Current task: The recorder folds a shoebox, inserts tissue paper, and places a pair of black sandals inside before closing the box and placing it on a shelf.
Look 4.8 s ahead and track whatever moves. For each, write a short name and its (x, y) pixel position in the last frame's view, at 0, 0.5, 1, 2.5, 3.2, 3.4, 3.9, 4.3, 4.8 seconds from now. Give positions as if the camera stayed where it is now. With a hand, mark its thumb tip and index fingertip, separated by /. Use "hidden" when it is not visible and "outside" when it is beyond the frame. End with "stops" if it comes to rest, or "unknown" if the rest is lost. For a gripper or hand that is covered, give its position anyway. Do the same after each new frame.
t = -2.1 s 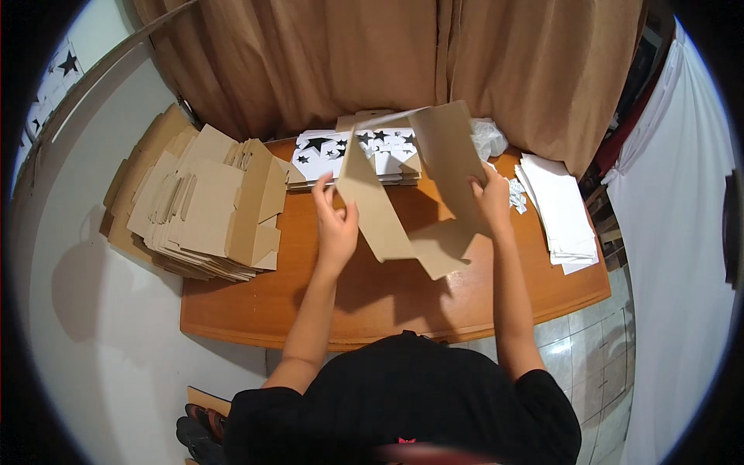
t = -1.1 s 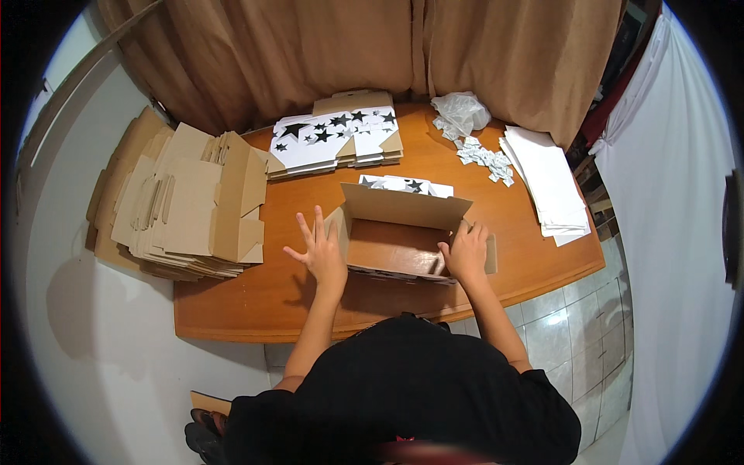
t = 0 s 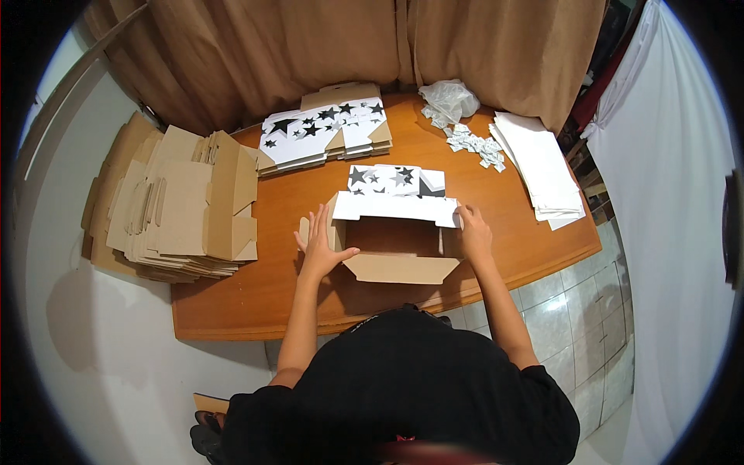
star-patterned shoebox: (395, 226) (396, 226) (395, 229) (395, 221) (393, 221) (393, 223) (394, 223) (400, 226) (349, 203)
left hand: (359, 253)/(326, 208) (371, 271)/(353, 222) (371, 283)/(362, 233) (378, 258)/(367, 238) (374, 253)/(367, 245) (366, 225)/(347, 209) (366, 234)/(340, 208) (356, 249)/(347, 240) (366, 243)/(328, 220)
right hand: (457, 228)/(459, 211) (478, 223)/(493, 213) (440, 223)/(456, 204) (417, 224)/(427, 193) (425, 202)/(431, 193) (428, 213)/(433, 194) (427, 227)/(432, 201) (437, 230)/(460, 212) (414, 248)/(424, 228)

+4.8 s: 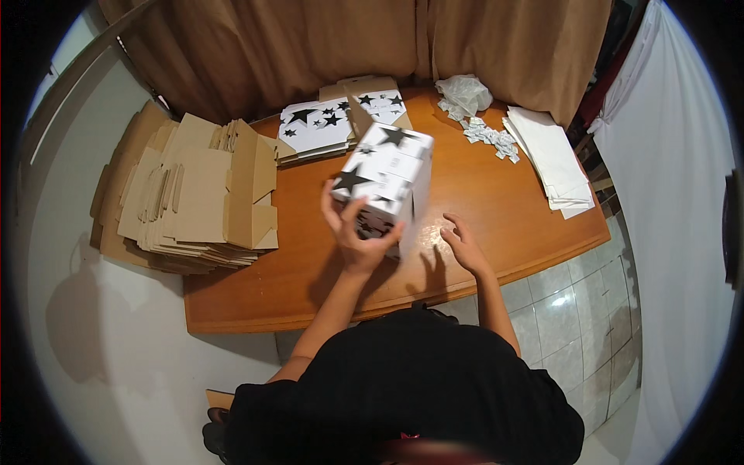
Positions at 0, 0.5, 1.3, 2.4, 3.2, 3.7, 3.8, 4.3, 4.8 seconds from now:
star-patterned shoebox: (384, 184) (404, 198) (432, 192) (433, 178) (403, 179) stops
white tissue paper sheet: (550, 157) (550, 157) (550, 157) (560, 153) (519, 131) (472, 172) (463, 175) (452, 187) (445, 177)
left hand: (401, 223)/(366, 198) (439, 267)/(445, 254) (396, 227)/(374, 208) (461, 202)/(451, 189) (440, 186)/(448, 190) (419, 211)/(409, 200) (411, 216)/(402, 203) (427, 214)/(418, 200) (458, 223)/(448, 212)
right hand: (441, 232)/(448, 214) (462, 230)/(454, 230) (476, 226)/(489, 215) (542, 185)/(543, 182) (482, 181)/(483, 177) (435, 227)/(433, 220) (440, 214)/(436, 204) (445, 178)/(441, 159) (444, 172)/(441, 153)

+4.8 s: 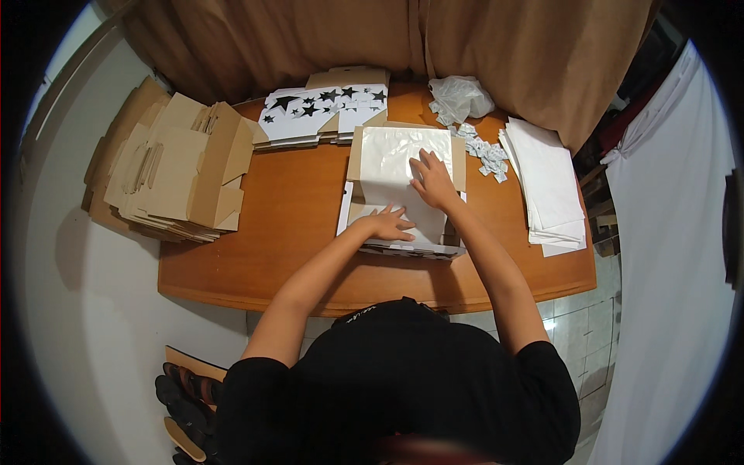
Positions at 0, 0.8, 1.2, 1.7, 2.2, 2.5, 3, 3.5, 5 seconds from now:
star-patterned shoebox: (403, 203) (401, 203) (383, 212) (369, 220) stops
white tissue paper sheet: (405, 189) (403, 189) (367, 186) stops
left hand: (415, 240)/(412, 224) (384, 262)/(381, 248) (361, 266)/(359, 261) (322, 266)/(311, 251) (315, 271)/(294, 262) (287, 355)/(279, 347) (254, 458)/(251, 456) outside (232, 454)/(220, 447)
right hand: (413, 182)/(413, 161) (432, 202)/(446, 177) (424, 233)/(444, 210) (412, 230)/(427, 209) (414, 225)/(420, 209) (327, 301)/(321, 297) (252, 439)/(245, 440) (253, 461)/(244, 462) (200, 421)/(188, 402)

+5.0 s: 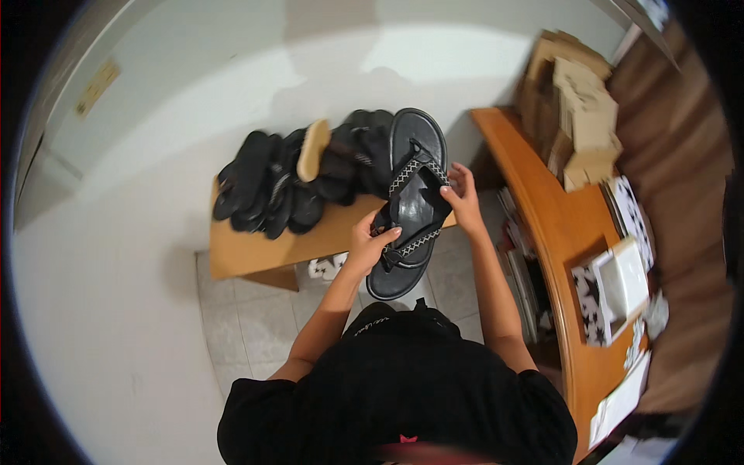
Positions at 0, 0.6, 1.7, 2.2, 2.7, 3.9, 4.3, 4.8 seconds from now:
black flip-flop sandal: (416, 174) (608, 272) (614, 303) (603, 305) (596, 307) hidden hidden (612, 326)
black flip-flop sandal: (400, 263) (553, 302) hidden (596, 258) (596, 264) (622, 272) (631, 293) (615, 297)
left hand: (399, 231)/(394, 211) (558, 283)/(562, 272) unknown
right hand: (443, 185)/(449, 167) (621, 258)/(618, 256) (622, 333)/(623, 337) (608, 331)/(619, 332) (597, 328)/(609, 327) (617, 297)/(618, 294) (630, 312)/(633, 310) (639, 316)/(640, 317)

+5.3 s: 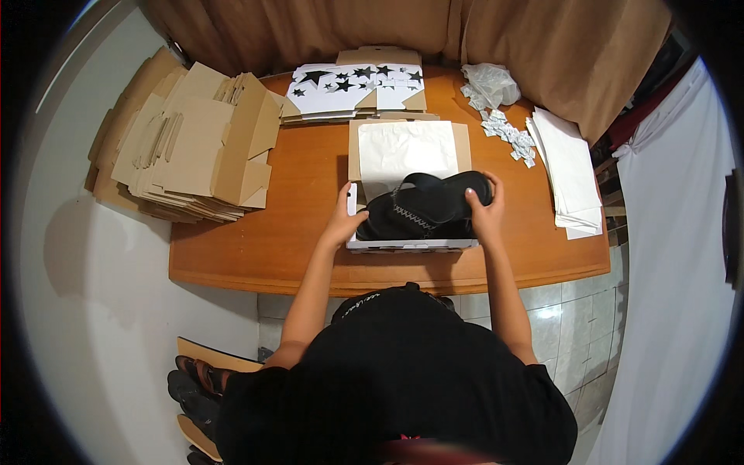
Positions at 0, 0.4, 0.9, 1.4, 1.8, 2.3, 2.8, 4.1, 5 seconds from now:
star-patterned shoebox: (412, 198) (411, 198) (409, 196) (428, 185) (444, 177) (447, 175) (444, 173) (433, 180) (433, 180)
white tissue paper sheet: (406, 151) (406, 151) (406, 151) (406, 151) (406, 151) (406, 151) (406, 151) (431, 173) (436, 192)
black flip-flop sandal: (423, 206) (415, 214) (407, 219) (435, 207) stops
small silica gel packet: hidden hidden hidden hidden hidden (527, 140) (449, 178) (433, 191) hidden
left hand: (365, 211)/(351, 184) (355, 218)/(349, 180) (353, 217)/(347, 181) (375, 203)/(369, 172) (403, 191)/(386, 162) (423, 196)/(407, 172) (413, 224)/(399, 221) (376, 149)/(385, 154) (389, 200)/(387, 183)
right hand: (468, 190)/(482, 174) (457, 205)/(469, 190) (449, 220)/(466, 197) (496, 169)/(504, 159) (514, 147)/(524, 145) (518, 144)/(523, 147) (452, 177)/(454, 171) (489, 174)/(480, 180) (480, 204)/(487, 183)

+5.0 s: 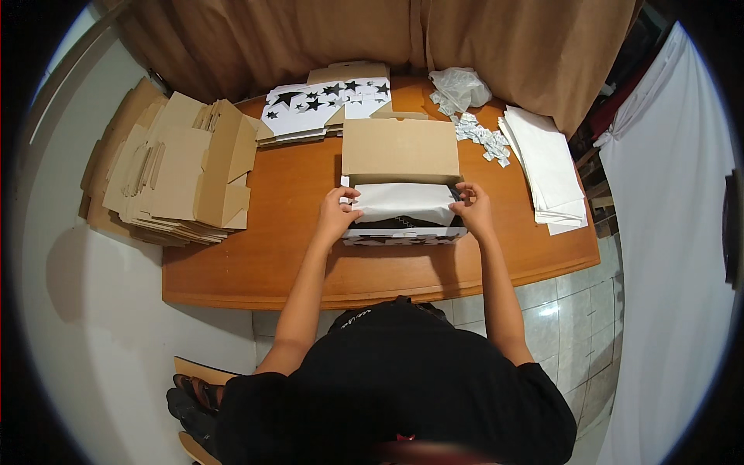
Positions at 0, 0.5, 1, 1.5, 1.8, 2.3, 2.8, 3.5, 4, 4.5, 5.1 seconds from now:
star-patterned shoebox: (402, 189) (402, 189) (402, 189) (399, 188) (398, 187) (401, 189) (403, 207) stops
left hand: (359, 213)/(356, 196) (358, 210)/(353, 191) (374, 216)/(369, 204) (412, 239)/(410, 215) (406, 230)/(402, 214) (374, 250)/(373, 235) (397, 252)/(392, 232) (386, 262)/(396, 248) (384, 264)/(398, 248) (385, 261)/(397, 247) (391, 244)/(392, 230)
right hand: (452, 208)/(457, 187) (452, 205)/(458, 186) (468, 204)/(468, 196) (436, 217)/(464, 189) (434, 210)/(465, 186) (474, 158)/(465, 150) (474, 202)/(459, 180) (438, 232)/(448, 207) (435, 235)/(438, 214) (432, 238)/(430, 223) (409, 241)/(408, 238)

